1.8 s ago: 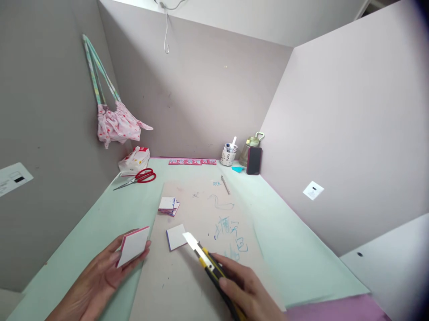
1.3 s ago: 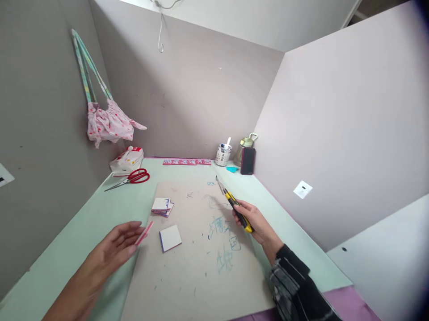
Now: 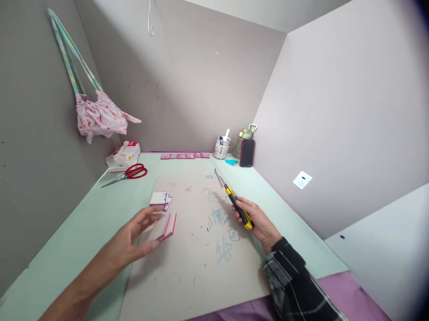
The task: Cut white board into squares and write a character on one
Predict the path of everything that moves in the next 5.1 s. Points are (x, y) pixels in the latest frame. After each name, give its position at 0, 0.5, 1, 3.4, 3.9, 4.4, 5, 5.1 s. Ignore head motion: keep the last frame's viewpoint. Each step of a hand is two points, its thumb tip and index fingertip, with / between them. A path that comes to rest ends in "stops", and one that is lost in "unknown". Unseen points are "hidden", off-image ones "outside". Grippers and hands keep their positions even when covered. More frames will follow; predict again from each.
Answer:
yellow and black utility knife: (237, 205) (237, 205) (240, 201) (184, 175) (137, 127) (94, 83) (93, 98) (82, 100)
plain white square with red edge: (165, 227) (157, 197) (153, 197) stops
plain white square with purple edge: (171, 226) (160, 200) stops
left hand: (158, 232)/(160, 208) (158, 208)/(162, 187) (171, 250)/(174, 232) (187, 186)/(189, 191) unknown
right hand: (234, 202)/(233, 202) (234, 201)/(234, 202) (239, 194)/(234, 197) (206, 183)/(201, 174) (215, 186)/(209, 185) (210, 188)/(205, 192) (162, 209)/(156, 181) (160, 208)/(155, 182)

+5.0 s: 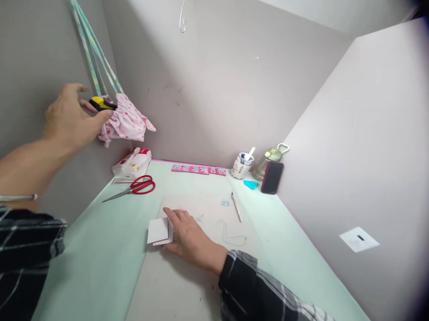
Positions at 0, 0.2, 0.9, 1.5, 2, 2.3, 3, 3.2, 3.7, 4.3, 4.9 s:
yellow and black utility knife: (103, 104) (88, 105) stops
plain white square with red edge: (158, 230) (157, 230) (195, 233) (195, 233) (196, 233) (194, 234) (195, 234) (195, 234) (195, 233) (136, 215) hidden
plain white square with purple edge: (165, 236) (164, 235) (199, 238) (200, 239) (200, 239) (200, 240) (201, 240) (201, 239) (201, 240) (142, 220) hidden
small stack of blue-marked white squares: hidden hidden (165, 232) (164, 231) (162, 225) (165, 232) (168, 235) (168, 233) (158, 217) (105, 194) (123, 217)
left hand: (117, 112)/(87, 90) (135, 154)/(128, 141) (166, 240)/(169, 213) (164, 242)/(167, 213) (162, 232)/(162, 208) (164, 244)/(164, 215) (168, 248)/(171, 218) (169, 241)/(170, 217) (152, 215)/(162, 212) (100, 195)/(111, 191) (127, 228)/(128, 203)
right hand: (165, 250)/(163, 210) (163, 248)/(162, 210) (201, 249)/(202, 215) (201, 246)/(201, 217) (201, 248)/(201, 219) (201, 249)/(202, 218) (201, 249)/(200, 219) (201, 250)/(200, 218) (201, 249)/(199, 220) (133, 229)/(139, 201) (167, 253)/(163, 216)

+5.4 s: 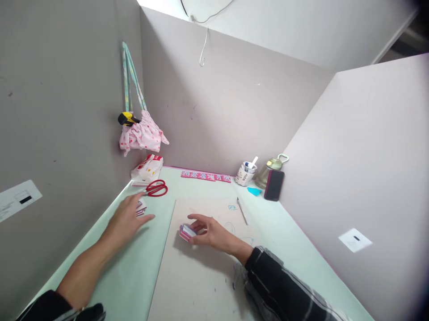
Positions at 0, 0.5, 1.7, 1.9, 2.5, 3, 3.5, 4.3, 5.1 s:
white square with blue edge and streaks: (188, 232) (210, 232) (127, 204) (130, 210) stops
white square with one blue-smudged face: hidden (186, 241) (193, 248) (194, 249) (202, 253) stops
white marker with blue tip: (253, 163) (253, 163) (253, 163) (253, 163) (253, 163) (254, 162) (262, 156) (249, 226) (260, 219)
white marker cap: hidden hidden hidden hidden hidden hidden (254, 159) (229, 232) (198, 254)
left hand: (153, 214)/(148, 195) (183, 247)/(189, 219) (185, 254)/(195, 229) (185, 255)/(194, 229) (191, 258)/(201, 234) (188, 266)/(199, 239) (194, 254)/(202, 227) (214, 252)/(213, 228) (205, 250)/(201, 265)
right hand: (188, 245)/(186, 218) (213, 245)/(209, 215) (130, 211)/(134, 188) (154, 205)/(155, 192) (255, 184)/(257, 183) (251, 162)/(255, 162) (263, 154)/(263, 155) (243, 221)/(244, 227) (262, 214)/(253, 215)

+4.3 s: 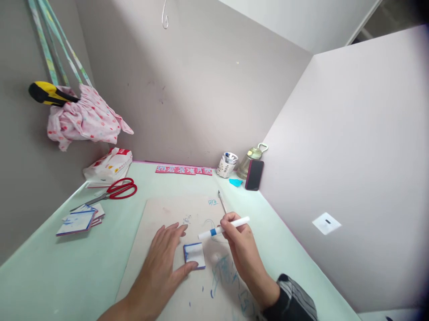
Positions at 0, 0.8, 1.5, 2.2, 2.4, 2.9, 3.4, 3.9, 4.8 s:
white square with one blue-smudged face: (194, 256) (194, 256) (190, 251) (170, 229) (189, 251) (191, 252) (193, 252) (196, 251) (197, 247)
white marker with blue tip: (226, 227) (231, 207) (209, 228) (219, 214) (219, 215) (219, 221) (221, 223) (211, 239) (220, 227)
white marker cap: (204, 235) (168, 265) (171, 251) (157, 244) (164, 255) (173, 260) (177, 252) stops
left hand: (189, 258)/(188, 230) (175, 261)/(173, 278) (181, 265)/(182, 244) (161, 229)/(170, 241) (176, 266)/(172, 241) (172, 256)/(192, 233) (183, 262)/(186, 249) (183, 262)/(193, 243) (190, 275)/(185, 246)
right hand: (220, 220)/(222, 226) (241, 209)/(232, 211) (199, 251)/(197, 233) (216, 227)/(211, 219) (213, 228)/(210, 221) (215, 228)/(208, 223) (214, 229)/(209, 228) (191, 265)/(198, 234) (210, 234)/(206, 229)

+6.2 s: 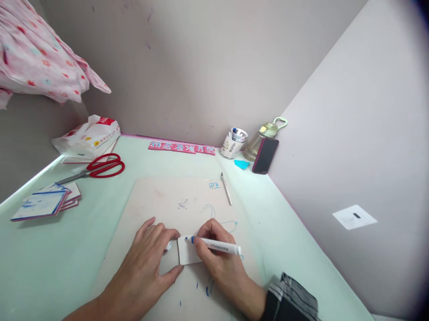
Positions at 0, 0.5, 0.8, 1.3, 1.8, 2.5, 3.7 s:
right hand: (198, 239)/(202, 244) (195, 240)/(200, 245) (194, 239)/(199, 245) (195, 245)/(201, 253) (196, 237)/(201, 245) (197, 242)/(202, 249) (207, 242)/(214, 251)

